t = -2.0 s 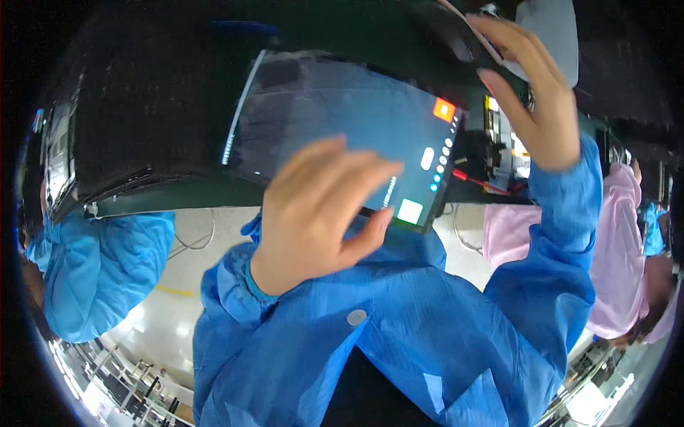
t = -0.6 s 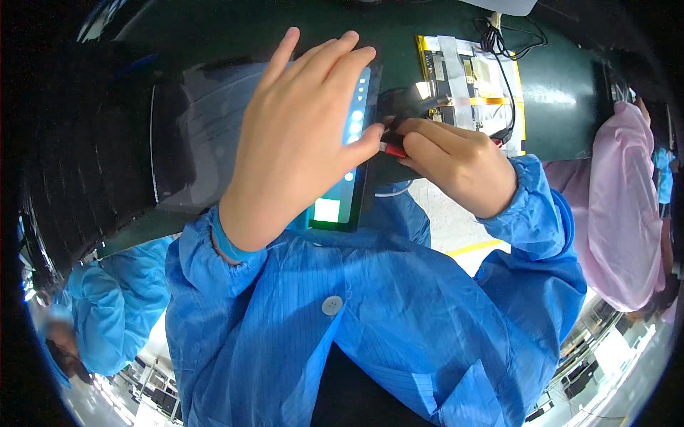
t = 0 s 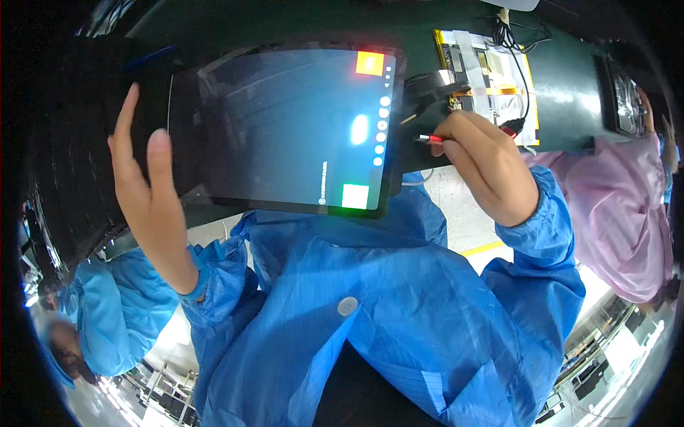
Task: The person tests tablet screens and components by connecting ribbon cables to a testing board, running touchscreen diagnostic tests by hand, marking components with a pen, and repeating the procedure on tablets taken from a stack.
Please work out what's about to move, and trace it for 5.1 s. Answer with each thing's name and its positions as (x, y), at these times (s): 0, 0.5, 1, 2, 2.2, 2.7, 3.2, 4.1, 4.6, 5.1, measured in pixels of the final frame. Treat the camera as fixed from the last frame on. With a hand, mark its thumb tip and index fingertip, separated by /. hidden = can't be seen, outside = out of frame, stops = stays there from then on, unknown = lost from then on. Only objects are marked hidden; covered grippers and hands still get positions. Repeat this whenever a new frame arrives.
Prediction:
tablet screen assembly: (286, 128) (283, 126) (282, 127) (258, 133) (253, 138) (253, 142) (272, 131) (285, 114) (290, 108) (290, 108)
red USB cable: (434, 140) (418, 140) (413, 139) (408, 145) (408, 145) (408, 145) (428, 133) (422, 145) (560, 53) (547, 71)
left hand: (162, 132)/(144, 88) (153, 142)/(159, 113) (146, 143)/(166, 110) (134, 172)/(158, 117) (138, 173)/(161, 119) (162, 177)/(158, 127) (354, 206)/(360, 145) unknown
right hand: (437, 154)/(441, 137) (432, 152)/(440, 141) (425, 151)/(430, 135) outside outside outside (450, 147)/(455, 131) (441, 160)/(446, 138) (559, 70)/(559, 73) (544, 76)/(548, 62)

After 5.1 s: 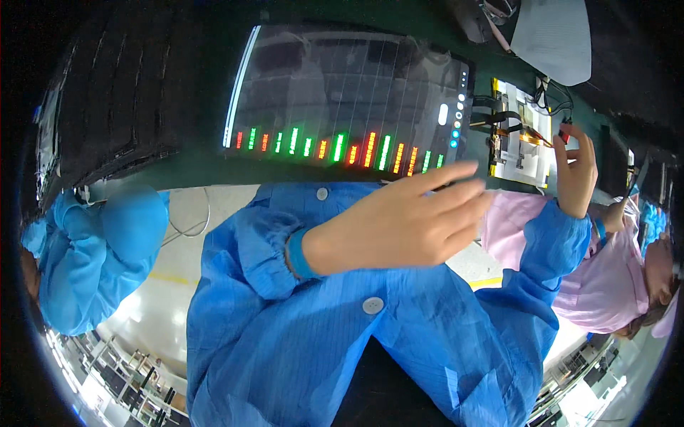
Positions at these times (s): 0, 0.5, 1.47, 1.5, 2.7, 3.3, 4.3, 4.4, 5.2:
tablet screen assembly: (351, 101) (351, 101) (351, 101) (351, 101) (351, 101) (351, 101) (351, 101) (371, 109) (463, 34)
red USB cable: (563, 135) (565, 134) (544, 146) stops
testing board with yellow-edged battery: (522, 137) (522, 137) (513, 147) (512, 149) (523, 145) (522, 142) (516, 139) stops
left hand: (457, 234)/(461, 214) (231, 145)/(215, 98) (561, 154)/outside (565, 147)/outside (514, 118)/(522, 121) (511, 106)/(509, 96) (434, 119)/(455, 72) (378, 159)/(405, 98) outside
right hand: (559, 138)/(565, 128) (547, 142)/(538, 129) (506, 108)/(492, 107) (503, 107)/(492, 105) (515, 165)/(514, 141) (519, 157)/(519, 137) (482, 178)/(476, 151) (469, 182)/(465, 152) (557, 176)/(557, 147)

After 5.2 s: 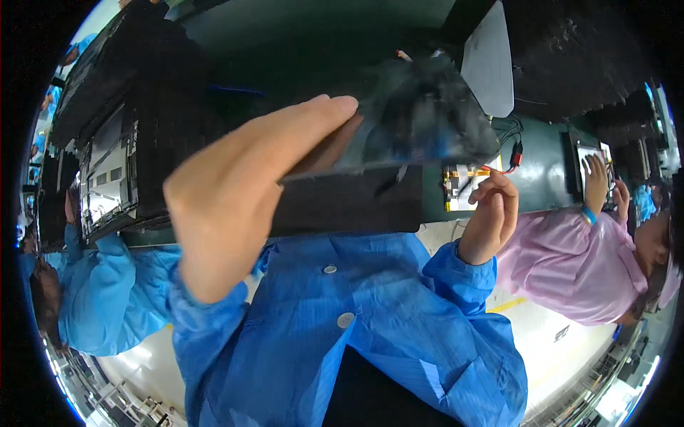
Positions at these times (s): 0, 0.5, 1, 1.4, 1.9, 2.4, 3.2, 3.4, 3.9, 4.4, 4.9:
tablet screen assembly: (385, 128) (337, 174) (333, 177) (328, 176) (335, 178) stops
blue marker pen: (233, 90) (233, 90) (233, 90) (234, 75) (411, 193) (420, 237) (426, 240) (421, 236) (424, 239) (396, 238) (397, 267)
blue pen cap: hidden hidden hidden hidden (378, 226) (386, 250) (326, 269) (335, 269) (336, 265) (360, 251) (362, 271)
left hand: (297, 154)/(331, 110) (355, 143)/(355, 124) (294, 90)/(289, 80) (254, 99)/(246, 92) (357, 246)/(354, 224) (369, 245)/(360, 236) (337, 276)/(314, 258) (346, 272)/(320, 260) (345, 268)/(321, 256) (362, 265)/(351, 243) (359, 283)/(358, 263)
right hand: (496, 196)/(493, 172) (428, 196)/(425, 164) (388, 181)/(380, 151) (377, 192)/(368, 159) (400, 203)/(389, 199) (403, 236)/(389, 240) (408, 215)/(418, 224) (413, 209)/(419, 222) (407, 222)/(419, 229) (402, 272)/(404, 242) (386, 269)/(354, 243)

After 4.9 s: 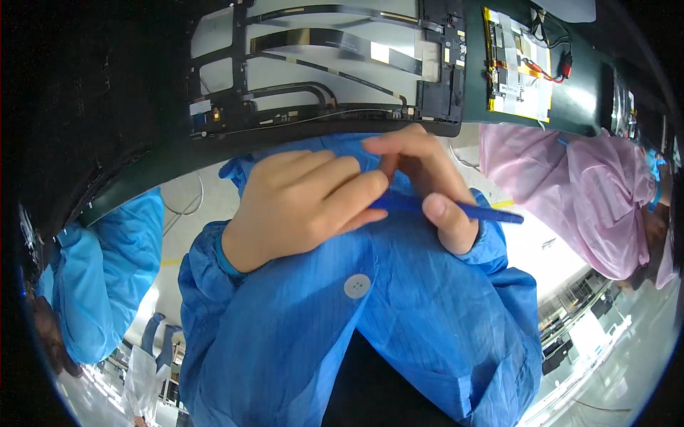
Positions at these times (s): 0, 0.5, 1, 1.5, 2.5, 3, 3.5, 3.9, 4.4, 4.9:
tablet screen assembly: (326, 59) (326, 59) (326, 59) outside hidden hidden hidden hidden hidden hidden
blue marker pen: (460, 210) (574, 310) (556, 198) (540, 19) hidden outside hidden hidden outside hidden
left hand: (378, 214)/(377, 185) (399, 234)/(412, 188) (252, 144)/(195, 59) (275, 124)/(181, 41) (254, 68)/(208, 5) (246, 59)/(216, 8) (246, 58)/(218, 10) (243, 61)/(214, 12) (158, 212)/(131, 141) (86, 323)/(66, 293)
right hand: (436, 208)/(373, 155) (545, 291)/(509, 258) (533, 167)/(514, 150) (492, 23)/(469, 18) unknown

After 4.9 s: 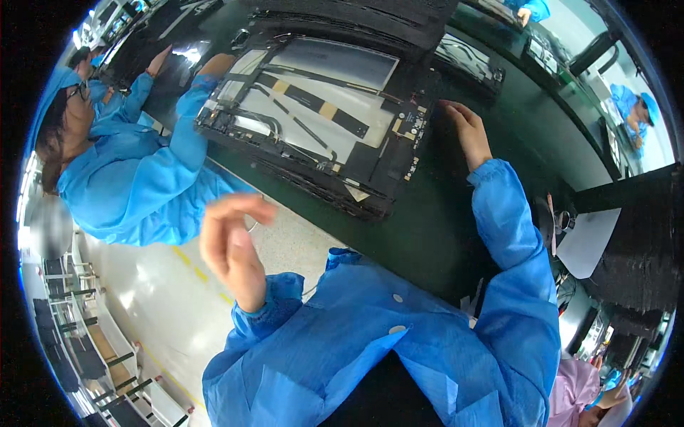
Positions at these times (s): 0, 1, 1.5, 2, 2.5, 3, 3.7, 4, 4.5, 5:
tablet screen assembly: (315, 107) (439, 158) (471, 256) (482, 257) (490, 258) (482, 262) (469, 260) (484, 263) (513, 325) (507, 295)
left hand: (242, 239)/(247, 195) (298, 236)/(249, 105) (422, 288)/(420, 223) (475, 284)/(487, 259) (488, 266)/(499, 241) (445, 205)/(444, 184) (446, 186)/(452, 170) (465, 199)/(469, 158) (467, 401)/(469, 422) (441, 306)/(457, 309)
right hand: (452, 107)/(443, 98) (586, 193)/(575, 167) (536, 274)/(541, 260) (483, 292)/(501, 255) (501, 291)/(511, 272) (526, 296)/(526, 287) (540, 341)/(536, 314) (512, 374)/(515, 339) (549, 317)/(537, 299) (546, 323)/(540, 300)

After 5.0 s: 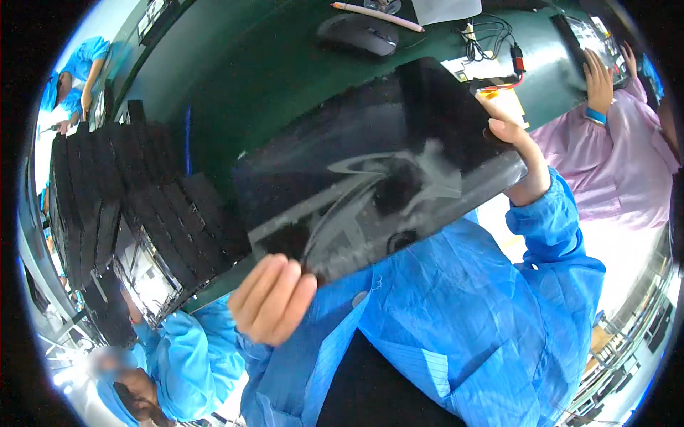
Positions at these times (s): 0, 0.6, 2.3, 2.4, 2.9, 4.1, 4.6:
tablet screen assembly: (379, 176) (372, 164) (346, 151) stops
testing board with yellow-edged battery: (494, 94) (494, 94) (471, 100) (470, 101) (470, 101) (480, 97) (485, 94)
left hand: (306, 287)/(313, 281) (375, 213)/(365, 145) (425, 111)/(421, 109) (422, 112)/(419, 110) (422, 110)/(420, 107) (433, 102)/(431, 99) (450, 99)/(428, 99)
right hand: (496, 122)/(463, 98) (452, 140)/(455, 103) (483, 112)/(477, 82) (478, 114)/(475, 83) (479, 115)/(474, 85) (481, 126)/(461, 103) (524, 100)/(517, 93)

